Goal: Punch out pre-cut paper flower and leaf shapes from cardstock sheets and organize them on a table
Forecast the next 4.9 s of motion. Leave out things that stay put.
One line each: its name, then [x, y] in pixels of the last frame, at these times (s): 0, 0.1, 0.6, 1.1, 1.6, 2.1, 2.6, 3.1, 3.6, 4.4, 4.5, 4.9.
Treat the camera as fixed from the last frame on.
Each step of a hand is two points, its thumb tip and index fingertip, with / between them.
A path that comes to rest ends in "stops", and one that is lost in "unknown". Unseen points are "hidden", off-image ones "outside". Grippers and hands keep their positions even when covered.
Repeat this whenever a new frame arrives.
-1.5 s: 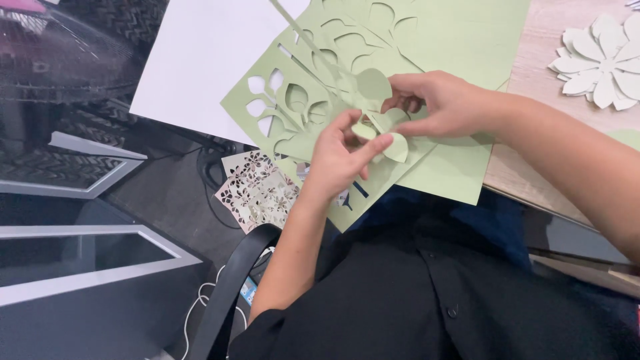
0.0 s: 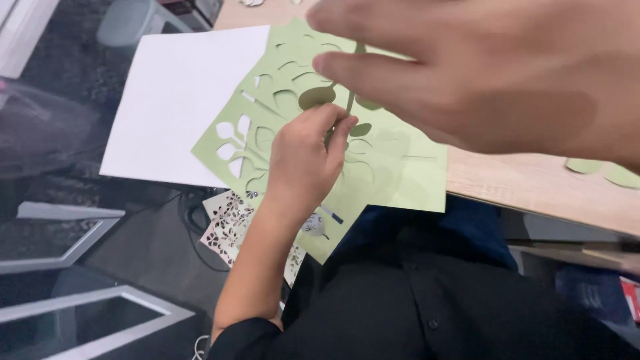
green paper leafy branch: [350, 95] [379, 90] [549, 113] outside [617, 145] stops
green cardstock sheet with leaf cutouts: [285, 115] [285, 115] [285, 115] [285, 115] [285, 115] [300, 114] [300, 126] [263, 61] [306, 74] [305, 82] stops
left hand: [350, 120]/[343, 130] [366, 116]/[358, 124] [499, 119]/[480, 55] [379, 129]/[367, 107] [369, 203]/[345, 136] [314, 192]/[327, 171] [268, 230]/[278, 187] [132, 99]/[133, 106] [289, 167]/[285, 185] [371, 110]/[368, 96] [369, 110]/[371, 97] [380, 114]/[375, 95]
right hand: [399, 67]/[343, 37] [425, 64]/[422, 18] [600, 77]/[628, 95] outside [619, 132]/[609, 92] [410, 102]/[402, 69] [411, 116]/[386, 74] [367, 53]/[352, 27] [394, 117]/[387, 64] [397, 110]/[399, 79] [395, 111]/[400, 81] [401, 95]/[389, 93]

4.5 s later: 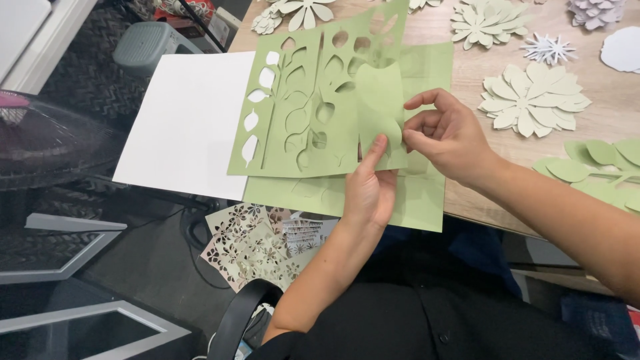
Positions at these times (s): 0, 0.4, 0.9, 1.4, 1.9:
green cardstock sheet with leaf cutouts: [320, 103] [320, 106] [328, 102] [330, 102] [333, 103]
single green paper leaf: [391, 136] [392, 134] [410, 116] outside outside
left hand: [379, 134]/[381, 122] [389, 138]/[385, 120] [377, 134]/[383, 129] [385, 143]/[385, 142] [384, 148]/[386, 141]
right hand: [403, 135]/[408, 107] [409, 120]/[398, 118] [413, 113]/[416, 106] outside outside

